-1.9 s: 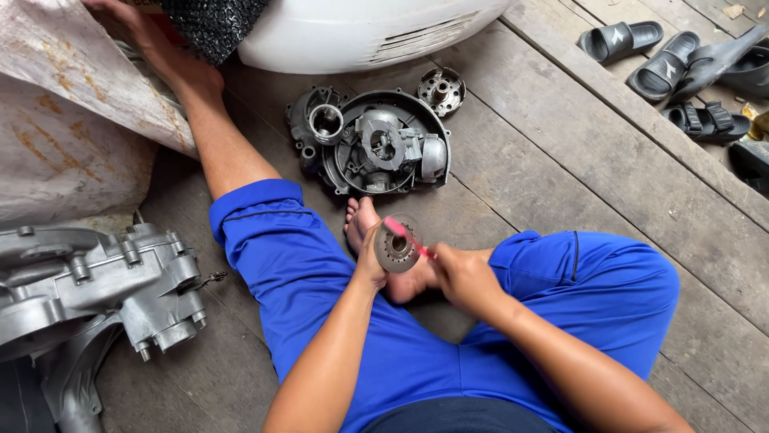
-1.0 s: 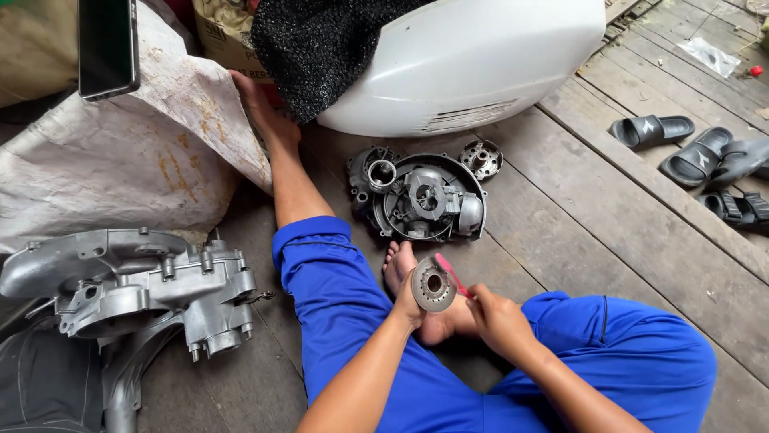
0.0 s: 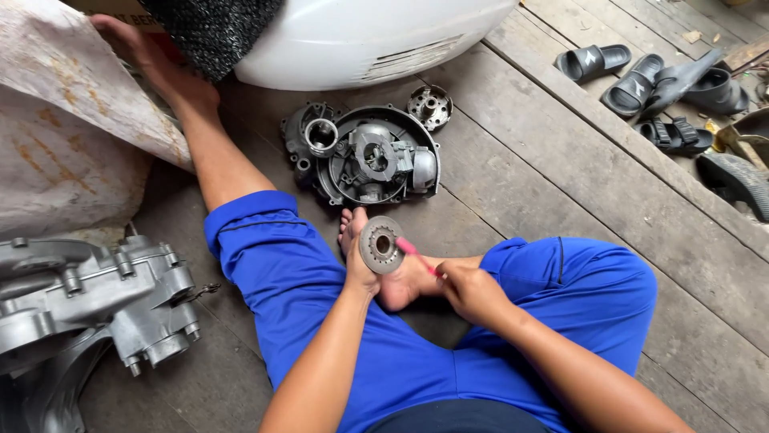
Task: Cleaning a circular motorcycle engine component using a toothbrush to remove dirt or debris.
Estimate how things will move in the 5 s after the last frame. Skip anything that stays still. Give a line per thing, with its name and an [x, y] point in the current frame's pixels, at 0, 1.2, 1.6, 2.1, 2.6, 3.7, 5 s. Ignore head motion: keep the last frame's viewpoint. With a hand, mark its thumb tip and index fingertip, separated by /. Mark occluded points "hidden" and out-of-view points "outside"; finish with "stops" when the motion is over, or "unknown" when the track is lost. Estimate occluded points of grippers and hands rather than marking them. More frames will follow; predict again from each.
round metal clutch gear disc: [382, 245] [392, 246] [398, 248] [398, 249] [391, 244] [399, 253] [394, 247]
pink toothbrush: [422, 259] [425, 248] [424, 243] [433, 260] [419, 279] [407, 273] [415, 281]
left hand: [104, 38]/[100, 9] [374, 231]/[390, 240] [381, 234]/[397, 246] [382, 234]/[398, 243] [377, 234]/[391, 240] [373, 222]/[383, 221] [382, 232]/[388, 227]
right hand: [441, 285]/[440, 277] [439, 276]/[438, 267] [435, 273]/[436, 265] [444, 287]/[447, 281] [436, 302]/[441, 296] [429, 293]/[430, 284] [434, 304]/[439, 298]

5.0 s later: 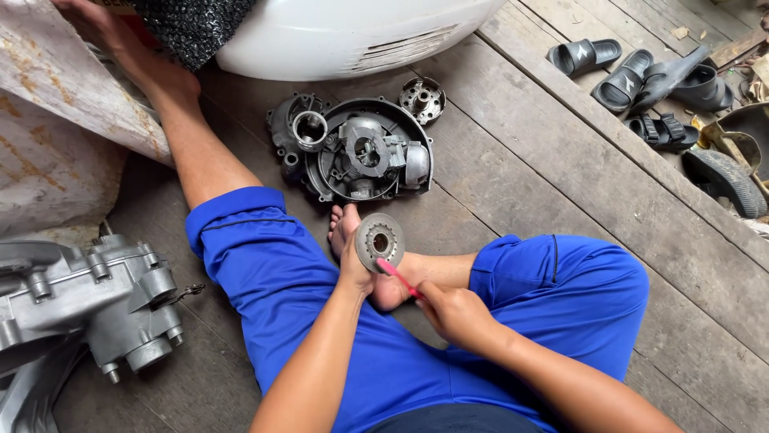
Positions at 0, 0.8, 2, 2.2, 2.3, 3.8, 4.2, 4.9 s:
round metal clutch gear disc: [380, 243] [379, 245] [389, 257] [389, 249] [394, 255] [380, 247] stops
pink toothbrush: [401, 279] [414, 271] [414, 251] [398, 278] [400, 265] [418, 258] [418, 254] [394, 276]
left hand: [367, 228]/[374, 222] [364, 232]/[376, 229] [380, 237]/[395, 239] [376, 231]/[389, 242] [385, 234]/[396, 248] [365, 228]/[378, 233] [369, 229]/[384, 237] [372, 229]/[384, 222]
right hand: [421, 302]/[426, 296] [431, 296]/[432, 288] [425, 279]/[427, 273] [413, 301]/[418, 296] [414, 287]/[418, 282] [432, 286]/[434, 281] [430, 279]/[435, 275] [409, 298]/[414, 294]

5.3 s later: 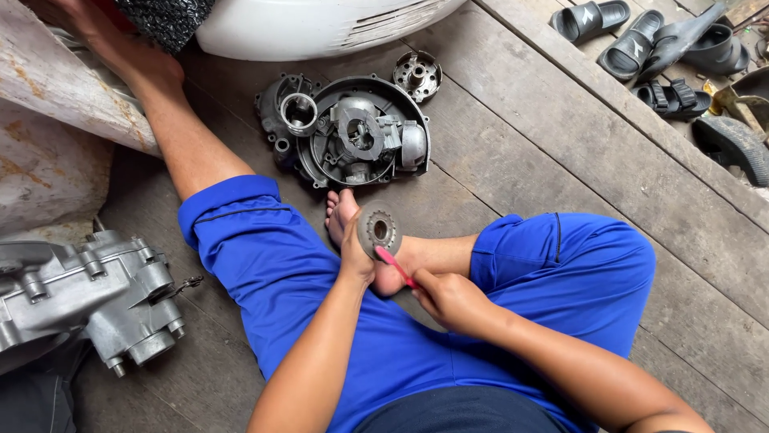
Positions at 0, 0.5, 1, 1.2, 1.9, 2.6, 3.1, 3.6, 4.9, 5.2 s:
pink toothbrush: [399, 269] [397, 263] [399, 254] [419, 245] [398, 256] [397, 254] [398, 250] [410, 237] [404, 243] [407, 236]
left hand: [363, 217]/[373, 207] [371, 218]/[386, 213] [380, 220]/[390, 233] [368, 218]/[380, 221] [370, 220]/[383, 220] [380, 221]/[389, 228] [377, 215]/[385, 223] [377, 212]/[384, 224] [377, 220]/[384, 227] [378, 219]/[386, 224]
right hand: [419, 291]/[422, 287] [415, 285]/[421, 281] [416, 278]/[421, 274] [432, 274]/[436, 269] [413, 280]/[418, 277] [413, 275]/[417, 270] [415, 269]/[416, 265] [426, 265]/[423, 258] [427, 257]/[423, 251] [429, 253]/[424, 247]

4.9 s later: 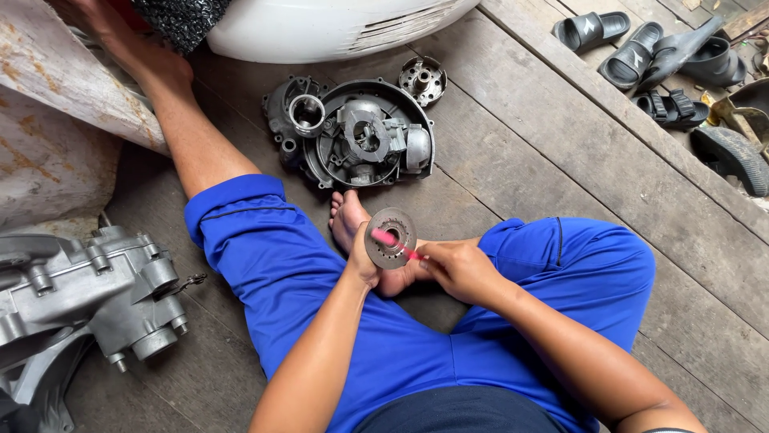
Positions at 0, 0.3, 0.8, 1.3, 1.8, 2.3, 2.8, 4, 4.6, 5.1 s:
round metal clutch gear disc: [390, 238] [390, 234] [391, 238] [392, 238] [392, 238] [390, 234] [385, 233] [372, 227] stops
pink toothbrush: [402, 248] [405, 241] [399, 258] [407, 246] [406, 248] [402, 253] [405, 250] [403, 263] [420, 240] [414, 249]
left hand: [376, 225]/[382, 232] [376, 224]/[384, 229] [380, 223]/[390, 229] [380, 224]/[386, 228] [374, 228]/[379, 234] [353, 269]/[356, 275] [372, 210]/[374, 217] [351, 203]/[364, 205] [361, 204]/[367, 216] [358, 202]/[363, 204]
right hand: [425, 262]/[422, 256] [428, 258]/[422, 252] [421, 269]/[419, 262] [426, 262]/[424, 257] [424, 265]/[422, 259] [423, 266]/[422, 261] [428, 260]/[426, 256] [425, 278]/[423, 275] [437, 260]/[437, 257] [434, 264]/[436, 260]

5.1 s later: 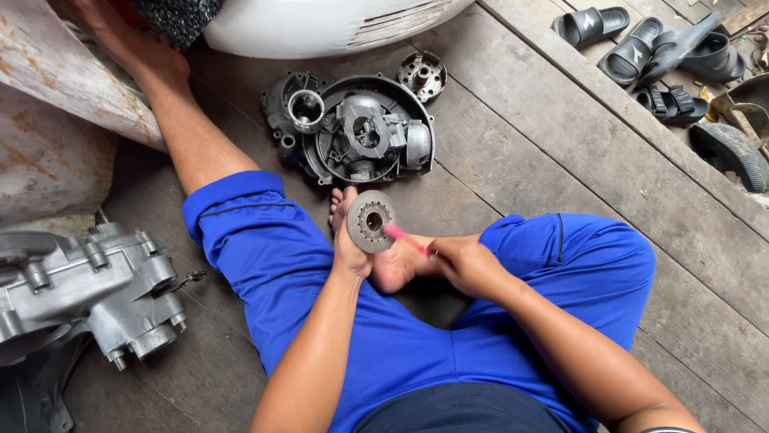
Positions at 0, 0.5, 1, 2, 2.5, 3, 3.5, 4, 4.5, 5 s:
round metal clutch gear disc: [373, 221] [378, 215] [374, 216] [371, 227] [370, 226] [371, 228] [375, 225] [382, 231] [389, 232] [389, 238]
pink toothbrush: [413, 243] [410, 246] [406, 245] [413, 231] [401, 259] [411, 233] [397, 257] [405, 233] [410, 230] [413, 225]
left hand: [357, 196]/[362, 197] [360, 214]/[363, 188] [352, 196]/[363, 201] [355, 207]/[359, 195] [366, 215]/[353, 189] [354, 208]/[361, 204] [365, 209]/[364, 201] [366, 209]/[377, 208] [365, 214]/[377, 215] [345, 257]/[356, 257]
right hand: [434, 258]/[435, 255] [431, 260]/[430, 257] [428, 260]/[428, 256] [432, 255]/[434, 250] [420, 272]/[425, 268] [430, 258]/[433, 254] [417, 270]/[420, 267] [421, 258]/[423, 254] [428, 254]/[431, 251] [430, 247]/[429, 249]

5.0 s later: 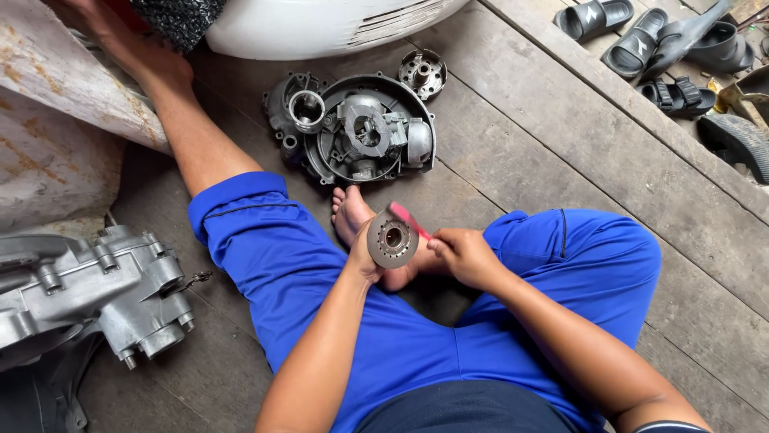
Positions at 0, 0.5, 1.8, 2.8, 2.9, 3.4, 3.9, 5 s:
round metal clutch gear disc: [393, 238] [388, 229] [385, 235] [390, 237] [392, 235] [386, 233] [382, 229] [377, 223]
pink toothbrush: [416, 225] [414, 228] [406, 243] [415, 220] [409, 240] [419, 225] [415, 229] [418, 217]
left hand: [350, 258]/[360, 258] [372, 215]/[382, 218] [375, 216]/[382, 219] [380, 221]/[387, 227] [380, 221]/[387, 227] [379, 214]/[384, 214] [370, 211]/[369, 208] [357, 201]/[364, 200]
right hand: [433, 247]/[432, 249] [433, 242]/[431, 245] [430, 246]/[427, 249] [434, 242]/[432, 244] [432, 249]/[430, 251] [450, 238]/[449, 240] [440, 244]/[444, 242] [445, 232]/[440, 225]

